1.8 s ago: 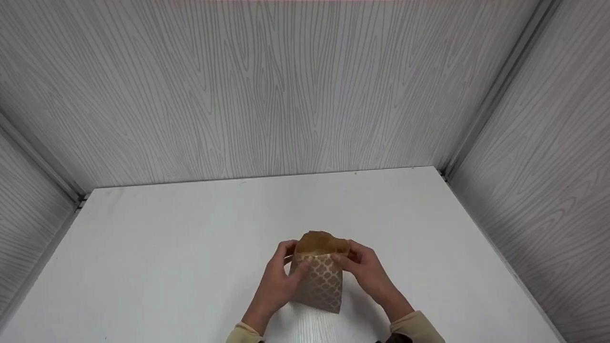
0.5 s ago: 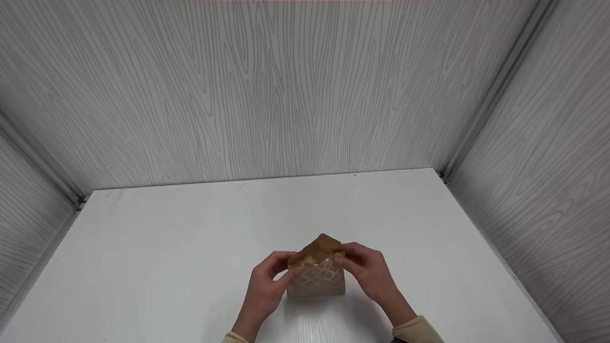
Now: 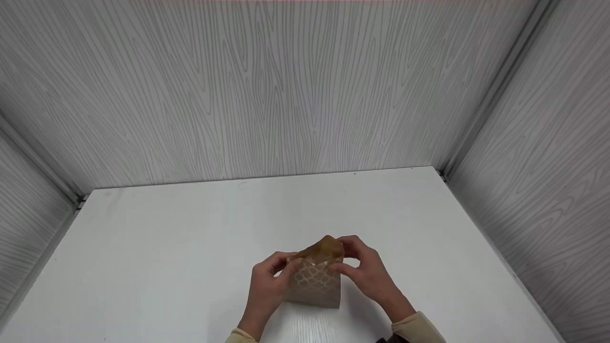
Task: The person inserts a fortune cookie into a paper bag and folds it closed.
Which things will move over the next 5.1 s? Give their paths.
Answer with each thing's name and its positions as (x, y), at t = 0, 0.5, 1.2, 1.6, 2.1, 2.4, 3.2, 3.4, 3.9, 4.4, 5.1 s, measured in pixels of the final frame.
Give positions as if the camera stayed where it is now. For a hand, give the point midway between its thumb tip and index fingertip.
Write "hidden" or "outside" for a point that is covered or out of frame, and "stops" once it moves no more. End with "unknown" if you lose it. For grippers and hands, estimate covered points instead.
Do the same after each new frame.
patterned brown paper bag: (315, 274) (315, 279) (312, 278) (308, 288) (314, 284) (316, 281) (315, 287) (316, 287) (314, 287) (323, 296) (322, 299)
right hand: (327, 249) (331, 251) (325, 254) (325, 272) (332, 248) (329, 249) (328, 254) (329, 253) (328, 256) (333, 252) (335, 254)

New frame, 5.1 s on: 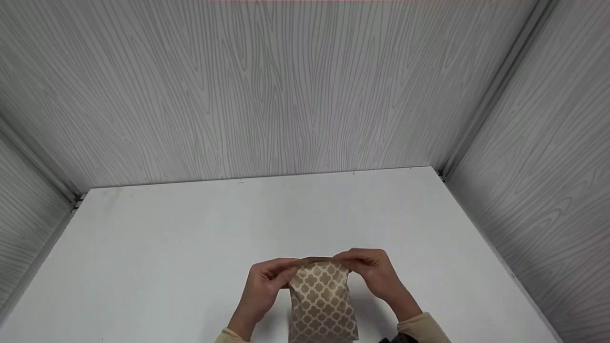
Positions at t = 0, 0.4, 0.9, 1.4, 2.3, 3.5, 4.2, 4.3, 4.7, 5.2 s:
left hand: (296, 260) (297, 263) (301, 262) (301, 269) (305, 265) (308, 267) (315, 267) (315, 267) (317, 265) (309, 261)
right hand: (334, 255) (335, 255) (334, 259) (338, 261) (332, 263) (328, 266) (335, 266) (336, 265) (329, 265) (327, 262)

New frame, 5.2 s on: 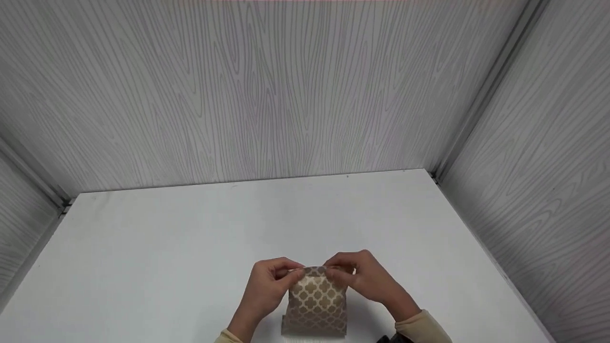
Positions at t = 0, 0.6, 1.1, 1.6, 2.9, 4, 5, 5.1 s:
patterned brown paper bag: (315, 300) (314, 304) (312, 296) (313, 298) (313, 288) (317, 291) (323, 303) (322, 304)
left hand: (303, 265) (309, 267) (303, 267) (293, 263) (284, 255) (310, 264) (312, 271) (312, 270)
right hand: (321, 266) (317, 269) (323, 266) (328, 262) (331, 251) (317, 264) (324, 265) (323, 266)

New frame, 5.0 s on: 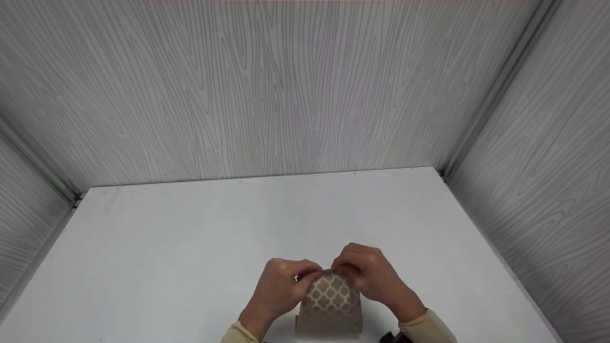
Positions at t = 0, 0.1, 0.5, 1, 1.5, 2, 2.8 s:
patterned brown paper bag: (329, 301) (328, 301) (327, 298) (326, 291) (325, 292) (319, 286) (314, 273)
left hand: (318, 269) (318, 268) (316, 266) (314, 264) (311, 262) (297, 255) (286, 239)
right hand: (330, 263) (329, 264) (332, 261) (338, 258) (336, 260) (334, 249) (332, 238)

